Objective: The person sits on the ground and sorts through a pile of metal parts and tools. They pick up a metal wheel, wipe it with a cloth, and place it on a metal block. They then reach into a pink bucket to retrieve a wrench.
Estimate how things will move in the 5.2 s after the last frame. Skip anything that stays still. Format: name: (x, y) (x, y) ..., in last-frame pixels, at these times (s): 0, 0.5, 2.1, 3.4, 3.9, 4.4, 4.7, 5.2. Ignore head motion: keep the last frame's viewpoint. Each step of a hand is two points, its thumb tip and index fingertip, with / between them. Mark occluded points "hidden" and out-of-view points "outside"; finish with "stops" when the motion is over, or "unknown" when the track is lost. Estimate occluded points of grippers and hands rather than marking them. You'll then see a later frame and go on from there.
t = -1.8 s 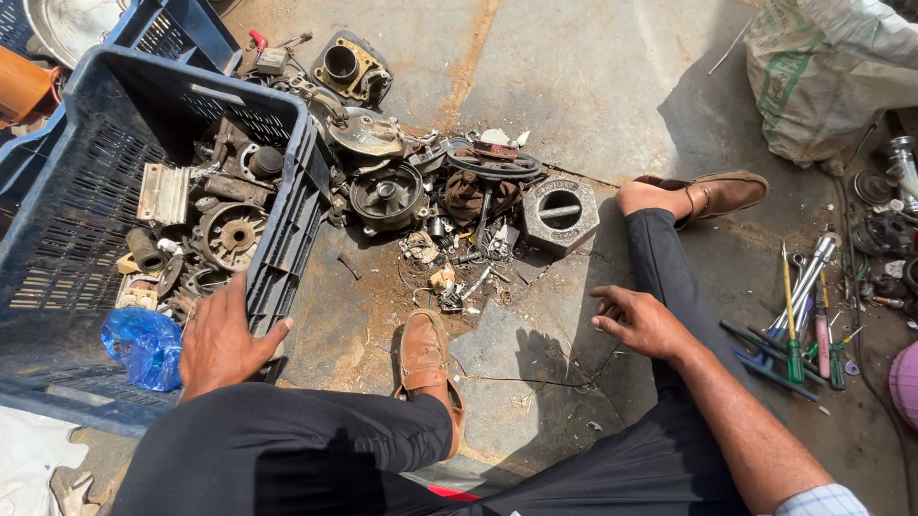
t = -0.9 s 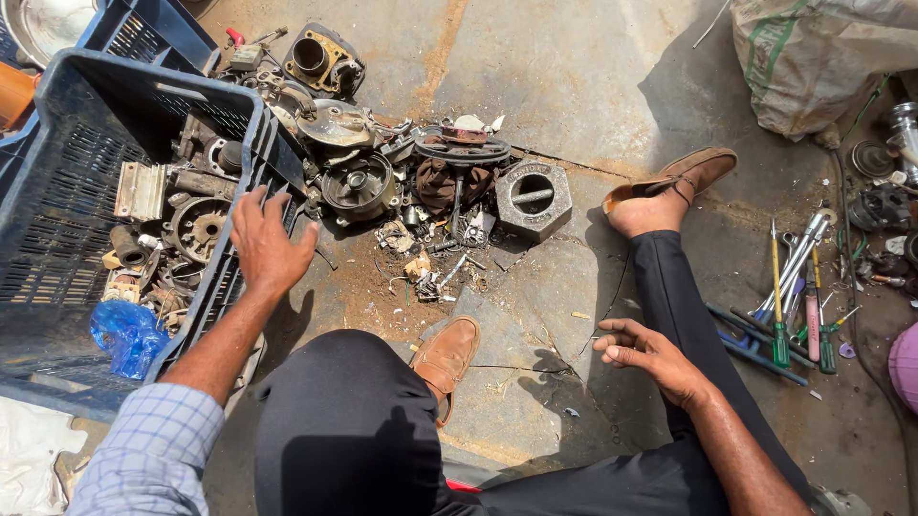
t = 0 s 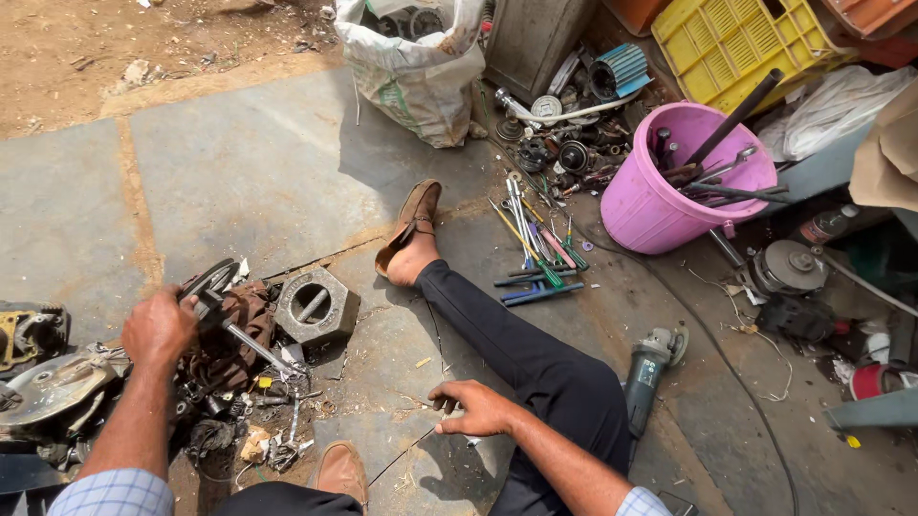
spoked metal wheel with shaft: (209, 298) (201, 355) (333, 380) (325, 425) (333, 416) (327, 419) (321, 423) (314, 431)
left hand: (198, 292)/(184, 286) (189, 363)/(183, 360) (331, 400)/(326, 397) (320, 445)/(308, 398) (320, 444)/(303, 390) (321, 446)/(307, 393) (301, 453)/(286, 391) (301, 456)/(283, 383)

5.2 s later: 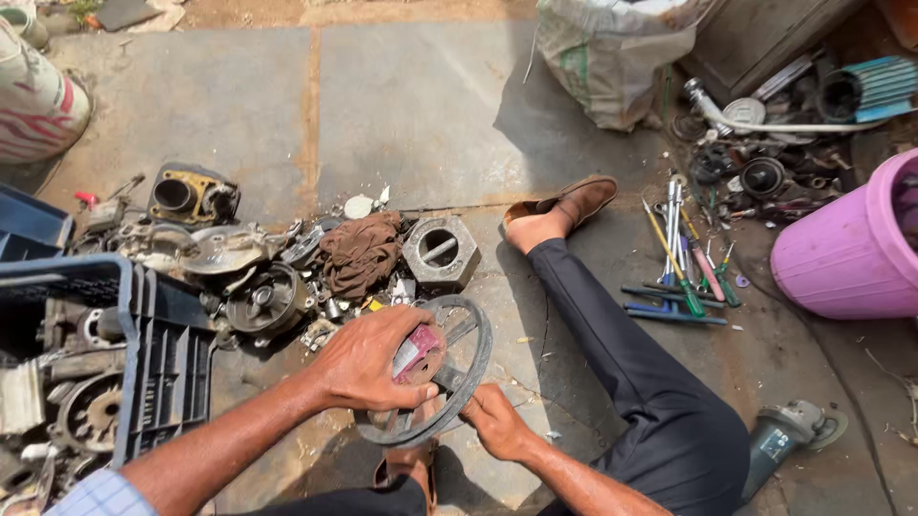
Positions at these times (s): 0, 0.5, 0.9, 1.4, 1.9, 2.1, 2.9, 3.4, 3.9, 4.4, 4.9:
spoked metal wheel with shaft: (429, 370) (442, 363) (450, 358) (454, 356) (449, 358) (460, 356) (482, 332) (494, 306) (466, 321) (468, 330) (398, 332)
left hand: (428, 393)/(424, 317) (435, 406)/(433, 312) (434, 413)/(432, 313) (429, 410)/(439, 314) (411, 381)/(444, 325) (409, 371)/(433, 295) (397, 360)/(406, 284) (426, 372)/(420, 294) (416, 370)/(417, 289) (404, 391)/(388, 399) (374, 394)/(374, 404)
right hand: (456, 396)/(459, 413) (475, 385)/(480, 392) (490, 373)/(489, 364) (495, 366)/(500, 362) (490, 365)/(504, 366) (489, 370)/(508, 362) (503, 365)/(502, 365) (511, 347)/(490, 373) (490, 365)/(469, 386) (420, 374)/(416, 377) (406, 422)/(400, 412)

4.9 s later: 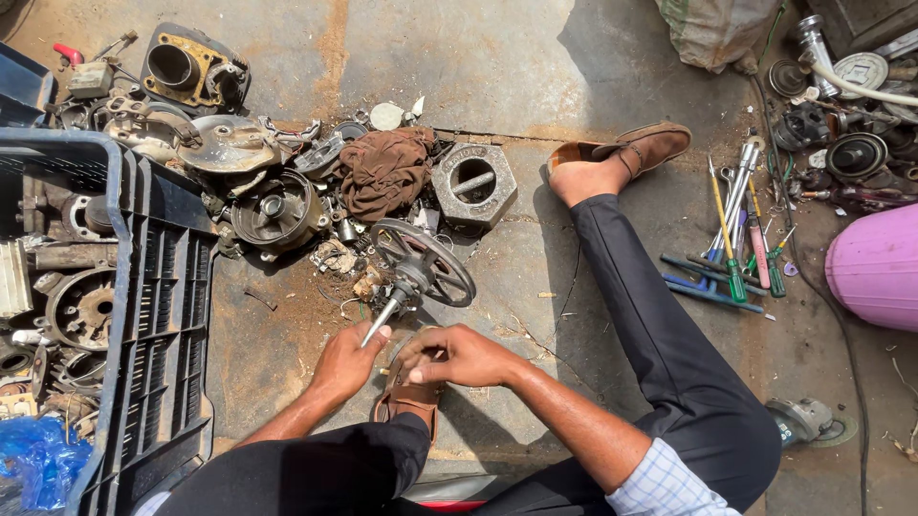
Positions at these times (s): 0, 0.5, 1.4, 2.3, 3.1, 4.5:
spoked metal wheel with shaft: (417, 269) (336, 261) (304, 280) (266, 286) (278, 286) (280, 282)
hexagonal iron weight: (473, 183) (468, 180) (471, 175) (435, 198) (434, 181) (465, 290)
brown cloth rag: (386, 172) (386, 172) (386, 172) (386, 172) (386, 172) (367, 168)
left hand: (386, 332)/(384, 339) (337, 336)/(332, 359) (314, 363)/(316, 382) (299, 366)/(288, 389) (303, 366)/(290, 388) (310, 363)/(298, 383)
right hand: (418, 369)/(412, 356) (456, 231)/(465, 182) (459, 229)/(465, 188) (415, 253)/(434, 219) (406, 239)/(428, 208) (381, 190)/(365, 156)

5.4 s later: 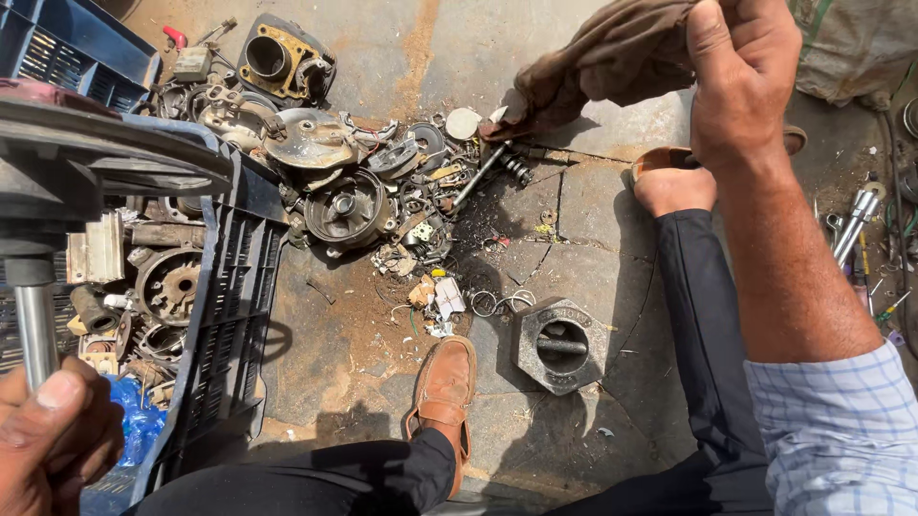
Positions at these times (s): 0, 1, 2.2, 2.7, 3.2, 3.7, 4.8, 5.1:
spoked metal wheel with shaft: (50, 172) (150, 215) (82, 222) (77, 209) (76, 211) (34, 195) (92, 190) (104, 158)
brown cloth rag: (610, 60) (524, 181) (470, 199) (451, 116) (519, 164) (469, 145) (471, 184) (440, 226)
left hand: (72, 375)/(73, 432) (155, 373)/(145, 406) (76, 388)/(71, 418) (102, 369)/(109, 386) (102, 374)/(87, 410) (74, 363)/(61, 399) (119, 356)/(117, 379) (138, 339)/(139, 368)
right hand: (709, 3)/(696, 15) (512, 208)/(530, 166) (453, 205)/(477, 183) (456, 147)/(451, 112) (524, 183)/(541, 158) (440, 175)/(448, 152) (442, 235)/(442, 210) (424, 256)/(418, 233)

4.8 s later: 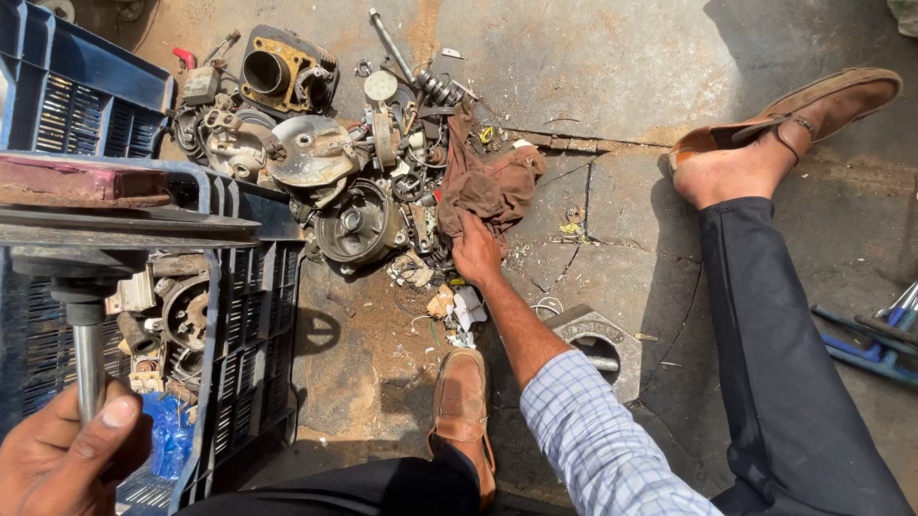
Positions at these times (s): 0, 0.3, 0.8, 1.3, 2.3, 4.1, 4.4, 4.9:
spoked metal wheel with shaft: (89, 244) (81, 221) (77, 234) outside (155, 221) (180, 199) (183, 194) (165, 217)
brown cloth rag: (488, 183) (454, 233) (516, 101) (587, 159) (549, 160) (385, 318) stops
left hand: (128, 404)/(130, 423) (132, 395)/(140, 420) (164, 461)/(168, 498) outside (196, 462)/(189, 488) (178, 385)/(169, 435) (140, 415)/(124, 478) (161, 427)/(148, 483)
right hand: (461, 239)/(460, 211) (442, 264)/(435, 239) (551, 102)/(541, 79) (626, 1)/outside (532, 209)/(565, 152) (625, 326)/(625, 305) (595, 359)/(606, 340) (546, 400)/(579, 345)

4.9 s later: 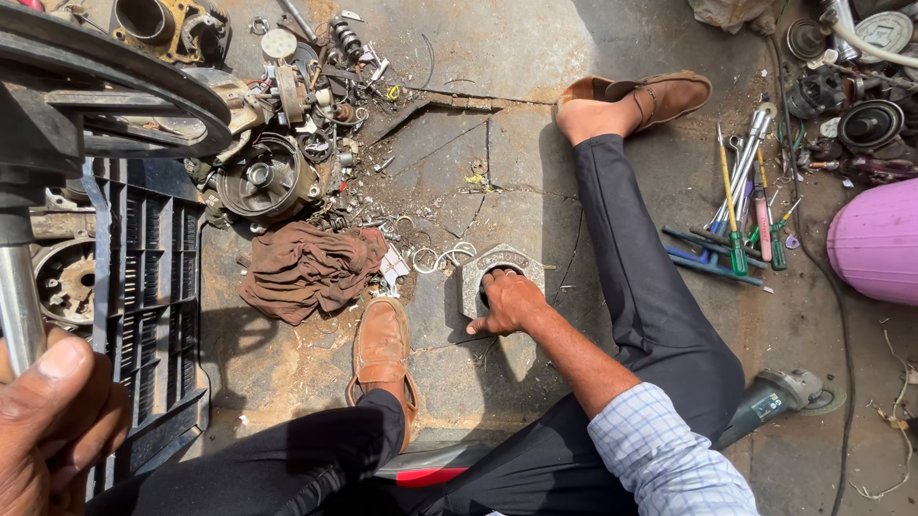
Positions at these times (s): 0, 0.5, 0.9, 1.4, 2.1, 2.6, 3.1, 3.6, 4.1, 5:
spoked metal wheel with shaft: (65, 107) (25, 131) (18, 137) (19, 99) (312, 98) (417, 151) (459, 105) (447, 135) (439, 133) (439, 133)
hexagonal iron weight: (499, 285) (503, 283) (473, 217) (430, 161) stops
left hand: (76, 341)/(65, 403) (56, 371)/(40, 444) (83, 416)/(68, 452) (140, 374)/(119, 404) (298, 207)/(286, 247) (389, 217)/(375, 228) (423, 160)/(410, 168) (408, 205)/(391, 207) (377, 226)/(369, 227) (318, 321)/(295, 304)
right hand: (470, 333)/(493, 283) (482, 330)/(494, 289) (449, 250)/(481, 230) (402, 203)/(426, 170) (483, 375)/(470, 338) (500, 368)/(501, 337) (514, 368)/(503, 344) (496, 362)/(500, 335) (490, 353)/(496, 327) (489, 323)/(494, 298)

